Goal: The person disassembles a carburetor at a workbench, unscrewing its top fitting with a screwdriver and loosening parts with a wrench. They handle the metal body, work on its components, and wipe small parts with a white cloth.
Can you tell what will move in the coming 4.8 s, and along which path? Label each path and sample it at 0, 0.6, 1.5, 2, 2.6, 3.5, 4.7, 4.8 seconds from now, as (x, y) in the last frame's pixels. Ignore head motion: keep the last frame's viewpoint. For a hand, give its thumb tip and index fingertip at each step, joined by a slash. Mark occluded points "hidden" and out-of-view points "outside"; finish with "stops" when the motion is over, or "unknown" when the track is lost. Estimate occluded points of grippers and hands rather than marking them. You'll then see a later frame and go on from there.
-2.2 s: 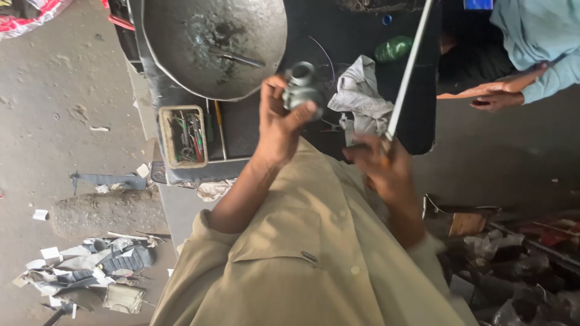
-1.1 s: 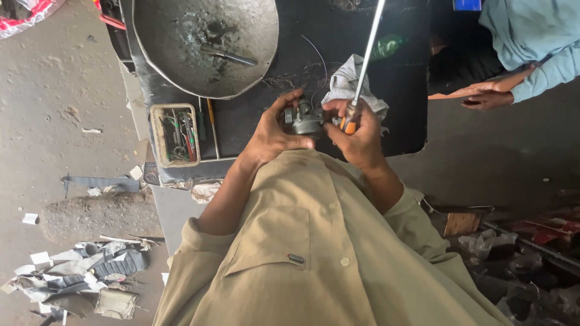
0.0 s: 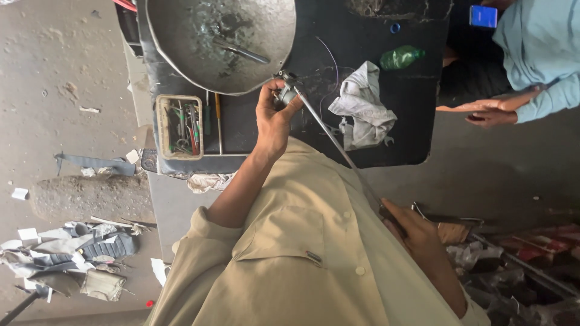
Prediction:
gray metal carburetor: (286, 90) (281, 90) (282, 91) (283, 90) (309, 120) (336, 131) (339, 140) (339, 140)
long screwdriver with orange handle: (347, 158) (352, 151) (349, 160) (348, 163) (340, 105) (344, 86) stops
small metal screw fitting: hidden hidden hidden hidden hidden (354, 125) (385, 97) (383, 98)
left hand: (301, 99)/(288, 85) (301, 102)/(284, 86) (301, 103)/(283, 87) (298, 104)/(289, 87) (307, 136)/(306, 120) (332, 152)/(340, 143) (339, 163)/(341, 147) (338, 163)/(342, 148)
right hand: (384, 225)/(383, 200) (404, 213)/(395, 195) (388, 213)/(390, 204) (388, 215)/(376, 220) (339, 138)/(346, 132) (360, 124)/(360, 119) (391, 103)/(392, 97) (387, 103)/(388, 97)

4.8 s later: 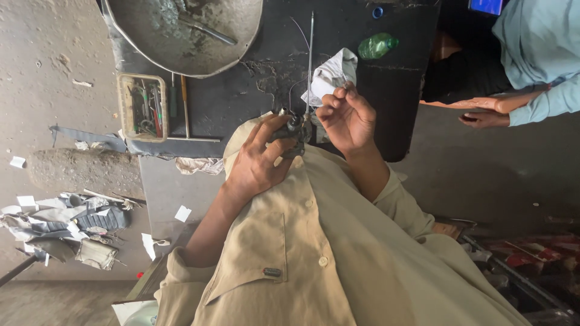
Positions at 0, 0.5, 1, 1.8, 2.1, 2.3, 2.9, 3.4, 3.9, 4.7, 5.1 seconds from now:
gray metal carburetor: (292, 132) (290, 134) (287, 133) (301, 131) (299, 129) (300, 131) (299, 131) (285, 129) (275, 125) (246, 116) (244, 118)
small metal screw fitting: (346, 90) (338, 104) (340, 107) hidden hidden hidden hidden hidden hidden (271, 114) (264, 115)
left hand: (292, 157)/(292, 142) (291, 155)/(288, 141) (292, 149)/(282, 138) (303, 144)/(277, 118) (307, 148)/(274, 107) (309, 148)/(274, 109) (303, 151)/(277, 115) (290, 148)/(260, 112) (285, 154)/(268, 111) (262, 123)/(230, 111) (258, 126)/(227, 115)
right hand: (350, 95)/(351, 89) (344, 113)/(347, 105) (344, 120)/(349, 103) (327, 125)/(329, 103) (328, 127)/(330, 105) (327, 126)/(328, 104) (329, 116)/(320, 99) (317, 119)/(300, 110) (299, 112)/(287, 99) (268, 119)/(269, 115) (266, 119)/(269, 113)

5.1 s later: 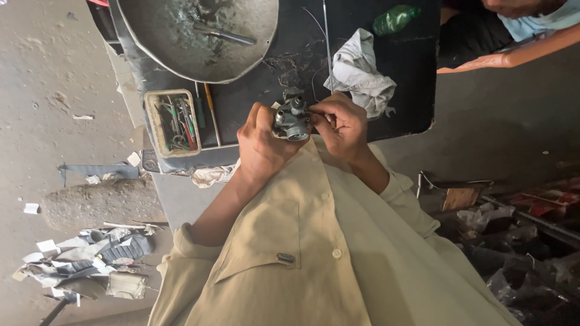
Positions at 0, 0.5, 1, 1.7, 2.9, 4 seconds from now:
gray metal carburetor: (292, 118) (295, 118) (299, 120) (290, 120) (300, 126) (304, 137)
left hand: (305, 124)/(277, 118) (305, 131)/(279, 120) (305, 126)/(286, 109) (301, 131)/(279, 107) (305, 136)/(291, 113) (299, 152)/(302, 122)
right hand: (311, 116)/(313, 109) (312, 112)/(315, 113) (331, 105)/(327, 88) (313, 98)/(313, 94) (307, 101)/(309, 96) (315, 127)/(315, 119)

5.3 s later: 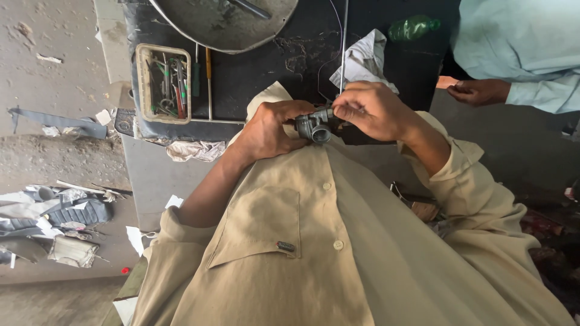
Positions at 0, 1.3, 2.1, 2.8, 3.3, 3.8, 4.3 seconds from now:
gray metal carburetor: (314, 125) (317, 125) (318, 122) (320, 123) (322, 126) (314, 129) (324, 134)
small metal screw fitting: (333, 112) (338, 112) (351, 109) (383, 99) (358, 112) (332, 126) (329, 125)
left hand: (308, 142)/(317, 110) (310, 144)/(317, 107) (308, 143)/(316, 104) (315, 143)/(317, 107) (313, 147)/(323, 109) (313, 147)/(327, 114) (307, 149)/(334, 123)
right hand: (334, 118)/(335, 110) (333, 118)/(333, 107) (345, 119)/(345, 107) (381, 105)/(382, 88) (383, 97)/(373, 100) (336, 122)/(336, 115) (333, 125)/(335, 119)

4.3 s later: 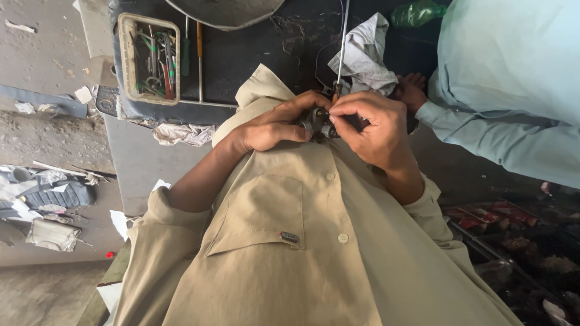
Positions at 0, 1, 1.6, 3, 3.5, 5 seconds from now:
left hand: (303, 140)/(332, 113) (317, 110)/(328, 112) (319, 113)/(327, 115) (320, 125)/(328, 107) (325, 130)/(327, 109) (333, 157)/(323, 102)
right hand: (332, 115)/(334, 109) (325, 115)/(328, 109) (339, 120)/(337, 108) (331, 120)/(333, 110) (330, 116)/(330, 107) (324, 125)/(327, 110)

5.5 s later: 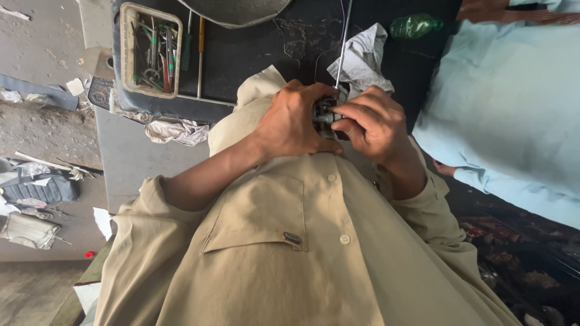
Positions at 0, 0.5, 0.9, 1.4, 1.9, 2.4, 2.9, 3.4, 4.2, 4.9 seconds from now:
gray metal carburetor: (325, 117) (334, 114) (343, 113) (337, 70) (339, 31) (342, 33) stops
small metal screw fitting: (336, 117) (346, 119) (353, 116) (347, 70) (348, 37) stops
left hand: (336, 151)/(334, 93) (338, 145)/(342, 84) (347, 139)/(352, 81) (339, 87)/(348, 39) (343, 47)/(354, 4) (345, 50)/(355, 6) stops
right hand: (328, 125)/(338, 108) (342, 125)/(353, 113) (348, 122)/(355, 107) (345, 73)/(349, 58) (345, 44)/(352, 33) (347, 42)/(354, 29) (342, 47)/(350, 34) (344, 41)/(352, 32) (348, 39)/(355, 28) (347, 42)/(354, 33)

